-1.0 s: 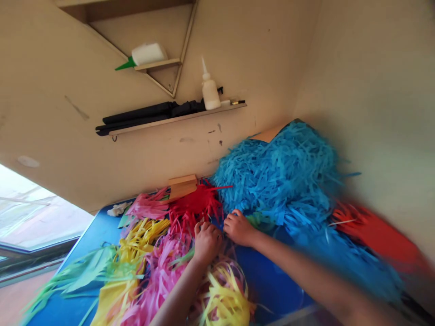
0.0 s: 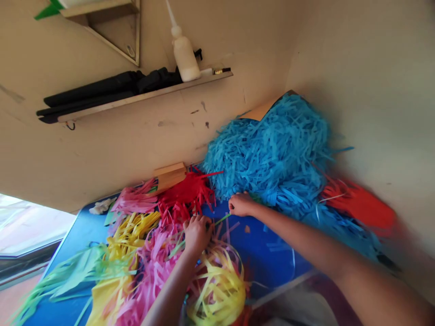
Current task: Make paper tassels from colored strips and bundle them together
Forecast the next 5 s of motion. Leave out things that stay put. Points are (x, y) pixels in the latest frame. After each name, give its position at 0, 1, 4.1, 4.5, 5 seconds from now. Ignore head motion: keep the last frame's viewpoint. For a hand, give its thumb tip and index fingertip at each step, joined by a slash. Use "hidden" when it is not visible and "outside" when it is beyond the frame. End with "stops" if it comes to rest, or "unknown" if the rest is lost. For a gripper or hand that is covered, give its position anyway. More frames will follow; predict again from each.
green paper tassel: (222, 219) (242, 244) outside outside outside
white string: (294, 261) (294, 261) (294, 261) (292, 264) (296, 273)
left hand: (211, 224)/(211, 223) (204, 239)/(212, 237) (183, 300)/(184, 296) (195, 296)/(194, 294) unknown
right hand: (231, 211)/(231, 211) (210, 236)/(215, 243) (230, 204)/(231, 200) (232, 214)/(228, 214) (245, 324)/(246, 308)

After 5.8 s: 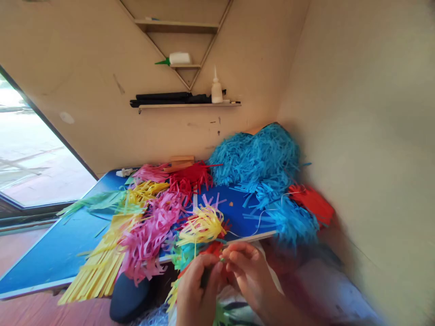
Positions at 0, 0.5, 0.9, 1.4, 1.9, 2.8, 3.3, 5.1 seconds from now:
green paper tassel: (220, 315) (224, 313) (223, 313) (219, 311) (218, 306) (227, 291) (222, 278) hidden
white string: (258, 225) (257, 223) (255, 222) (255, 221) (255, 221) (257, 218) (260, 221) (274, 231)
left hand: (220, 263)/(221, 268) (225, 264)/(227, 268) (221, 265)/(224, 267) (223, 262)/(225, 263) (224, 264)/(229, 269) (229, 266)/(228, 271) (221, 264)/(216, 265) unknown
right hand: (230, 254)/(231, 250) (231, 260)/(228, 257) (228, 261)/(226, 257) (231, 260)/(227, 263) (231, 261)/(227, 261) (234, 261)/(230, 263) (249, 240)/(245, 240) outside

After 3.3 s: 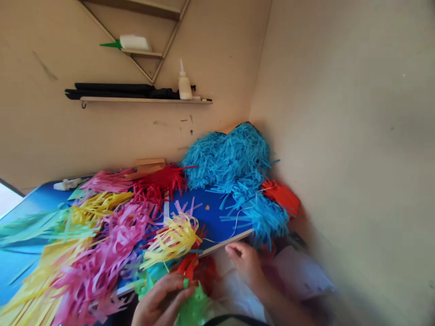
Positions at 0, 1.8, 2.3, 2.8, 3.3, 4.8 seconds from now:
green paper tassel: (193, 306) hidden (206, 309) (199, 318) (191, 318) (145, 278)
bundle of multicolored paper tassels: (173, 249) (173, 249) (173, 249) (173, 249) (173, 249) (180, 273)
white string: (235, 228) (252, 233) (214, 262) (206, 268) (201, 276) (199, 249)
right hand: (226, 248)/(221, 248) outside (219, 261)/(217, 278) (208, 271)/(209, 291) (204, 280)/(206, 288) (249, 261)/(246, 235)

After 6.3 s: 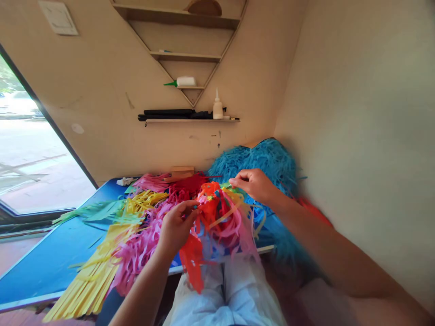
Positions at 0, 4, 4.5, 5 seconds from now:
green paper tassel: (235, 193) (242, 243) (222, 257) (202, 270)
bundle of multicolored paper tassels: (217, 222) (198, 279) (201, 292) (179, 291)
white string: (221, 191) (115, 299) (199, 264) (234, 225)
left hand: (199, 210)/(199, 205) (54, 294)/(72, 305) (211, 260)/(208, 263) (178, 269)/(175, 270)
right hand: (229, 180)/(234, 189) (249, 238)/(255, 247) (201, 257)/(207, 265) (283, 191)/(286, 200)

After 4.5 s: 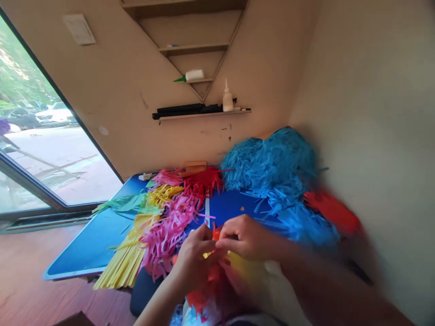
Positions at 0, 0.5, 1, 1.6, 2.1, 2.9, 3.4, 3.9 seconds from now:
green paper tassel: (236, 246) (218, 257) (241, 237) (265, 215) (251, 221) (261, 219) (256, 215) (237, 216)
bundle of multicolored paper tassels: (217, 276) (200, 274) (220, 276) (252, 253) (252, 253) (257, 254) (254, 257) (218, 262)
white string: (214, 251) (247, 216) (242, 243) (194, 268) (261, 233) (276, 230) (204, 259) (165, 281)
left hand: (225, 248)/(223, 251) (195, 255)/(193, 255) (231, 248)/(227, 254) (196, 272)/(202, 260) (243, 264)/(244, 260) (238, 272)/(242, 267) (191, 263)/(193, 269) (188, 224)/(188, 213)
right hand: (216, 245)/(221, 252) (300, 181)/(303, 191) (252, 254)/(240, 227) (264, 234)/(266, 240) (261, 229)/(264, 236) (272, 229)/(277, 235) (275, 217)/(278, 221) (236, 221)/(239, 228)

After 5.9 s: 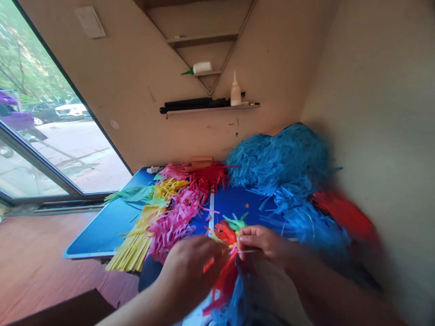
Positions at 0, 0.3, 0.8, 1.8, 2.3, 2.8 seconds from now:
green paper tassel: (236, 223) (243, 218) (236, 247) (218, 259) hidden hidden
bundle of multicolored paper tassels: (231, 276) (241, 267) (231, 285) (187, 279) (197, 284) (205, 288)
white string: (247, 252) (244, 229) (249, 252) (237, 230) (283, 229) hidden
left hand: (227, 255)/(230, 256) (230, 269)/(228, 254) (257, 268)/(254, 232) (204, 230)/(205, 241) unknown
right hand: (239, 240)/(241, 249) (252, 228)/(251, 236) (254, 252)/(253, 264) (264, 224)/(261, 231) outside (261, 287)/(249, 231)

